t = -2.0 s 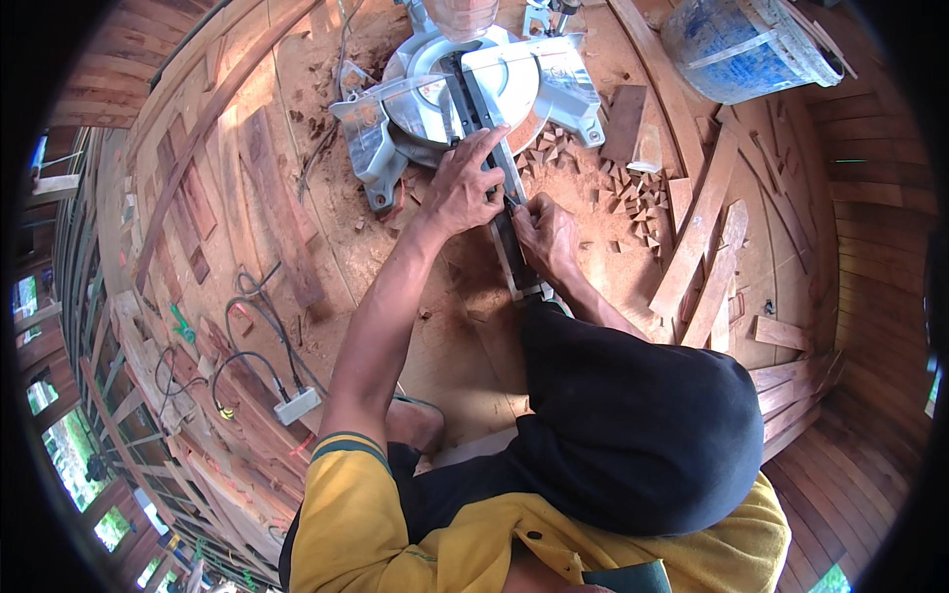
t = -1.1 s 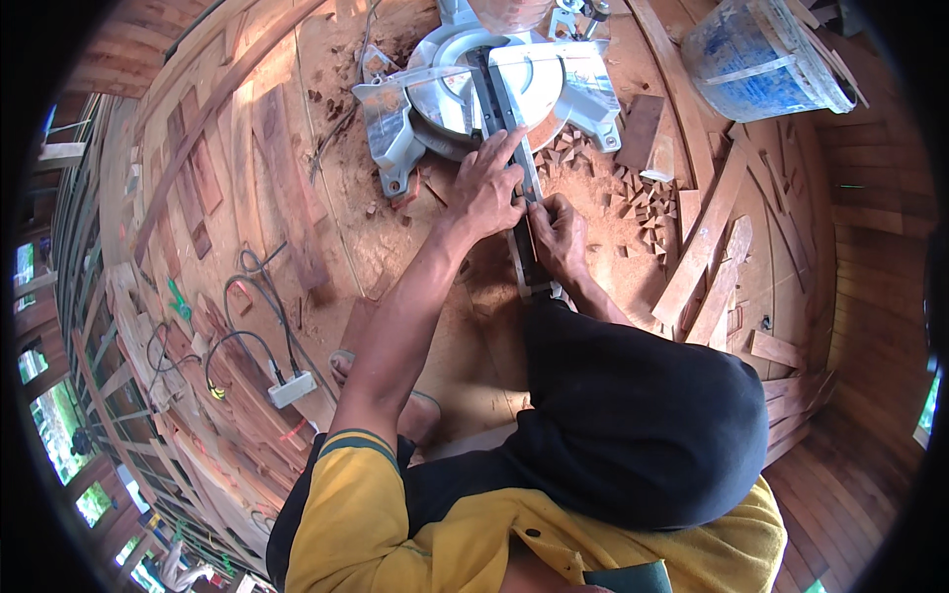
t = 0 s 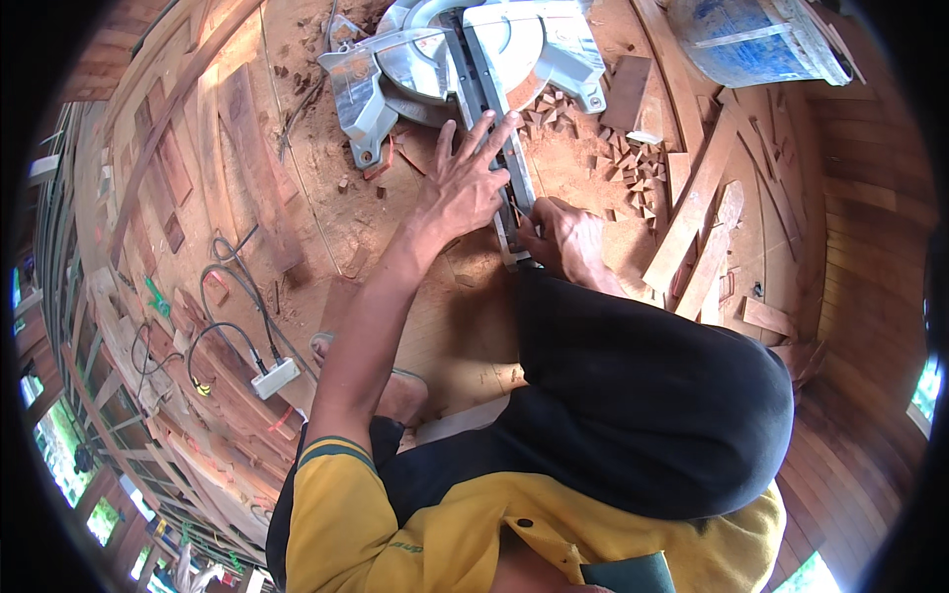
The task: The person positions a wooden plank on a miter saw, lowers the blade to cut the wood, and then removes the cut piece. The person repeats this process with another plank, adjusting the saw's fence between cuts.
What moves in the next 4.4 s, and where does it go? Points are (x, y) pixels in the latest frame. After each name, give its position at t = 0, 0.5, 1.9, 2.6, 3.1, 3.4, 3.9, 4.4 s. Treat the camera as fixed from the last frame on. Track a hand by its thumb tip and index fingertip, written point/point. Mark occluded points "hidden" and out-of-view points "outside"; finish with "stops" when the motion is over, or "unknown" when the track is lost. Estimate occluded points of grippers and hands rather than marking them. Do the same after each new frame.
thin stick-like pick: hidden hidden (518, 193) (526, 170) (509, 165) (511, 174) (514, 189) (517, 203)
left hand: (490, 189)/(495, 181) (490, 190)/(495, 180) (495, 180)/(491, 149) (413, 170)/(413, 175) (437, 212)/(439, 209) (426, 211)/(426, 203) (440, 214)/(439, 201) (438, 216)/(439, 205)
right hand: (523, 226)/(539, 226) (511, 205)/(526, 209) (526, 200)/(540, 204) (538, 171)/(541, 166) (514, 144)/(518, 145) (519, 196)/(525, 199) (508, 201)/(512, 195) (512, 192)/(520, 188)

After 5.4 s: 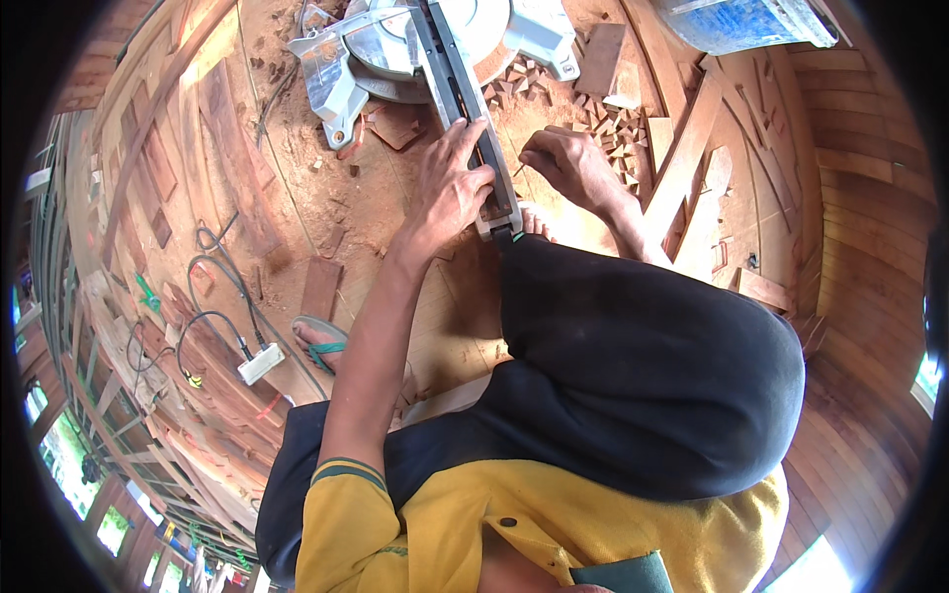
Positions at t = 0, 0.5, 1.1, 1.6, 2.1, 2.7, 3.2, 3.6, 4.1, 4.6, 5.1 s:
thin stick-like pick: (517, 170) (503, 206) (497, 202) (503, 208) (506, 209) (520, 187) (517, 191) (519, 168) (471, 22) hidden hidden
left hand: (487, 186)/(485, 179) (477, 189)/(483, 178) (473, 190)/(483, 180) (477, 188)/(482, 179) (491, 195)/(484, 180) (489, 194)/(487, 185) (487, 193)/(485, 186) (299, 217)/(262, 197) (326, 203)/(295, 180) (362, 195)/(331, 176) (385, 197)/(348, 178)
right hand: (526, 155)/(531, 152) (518, 214)/(515, 205) (508, 215)/(509, 208) (513, 212)/(514, 206) (516, 207)/(516, 199) (528, 196)/(528, 190) (527, 200)/(528, 194) (539, 173)/(534, 164) (483, 9)/(477, 5) (477, 36)/(470, 25) outside

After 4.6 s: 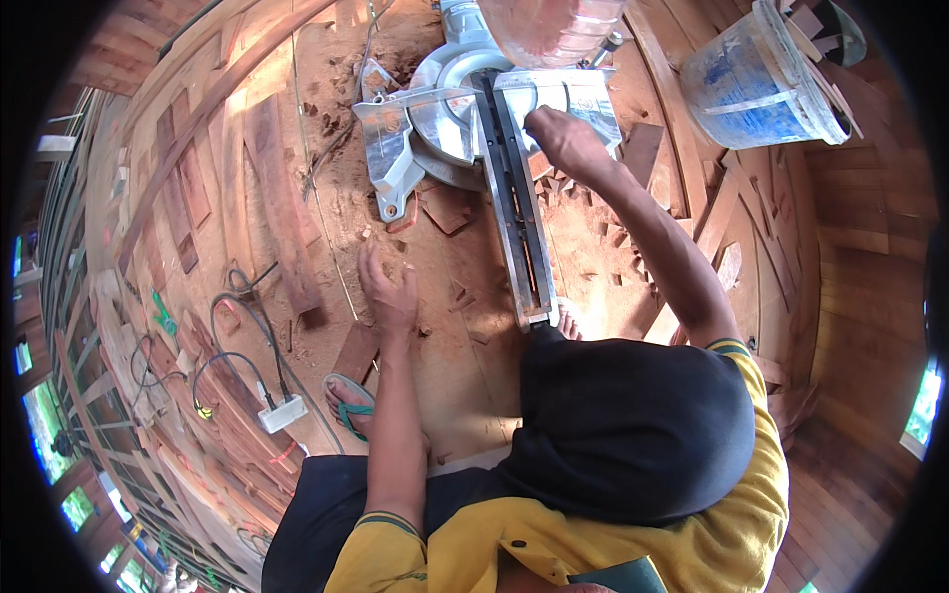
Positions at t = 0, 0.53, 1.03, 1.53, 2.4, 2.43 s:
left hand: (404, 268)/(375, 244) (424, 272)/(391, 248) stops
right hand: (532, 128)/(526, 115) (491, 74)/(495, 65) (476, 99)/(482, 85) (486, 64)/(492, 58) (478, 64)/(479, 51) (477, 65)/(478, 52)

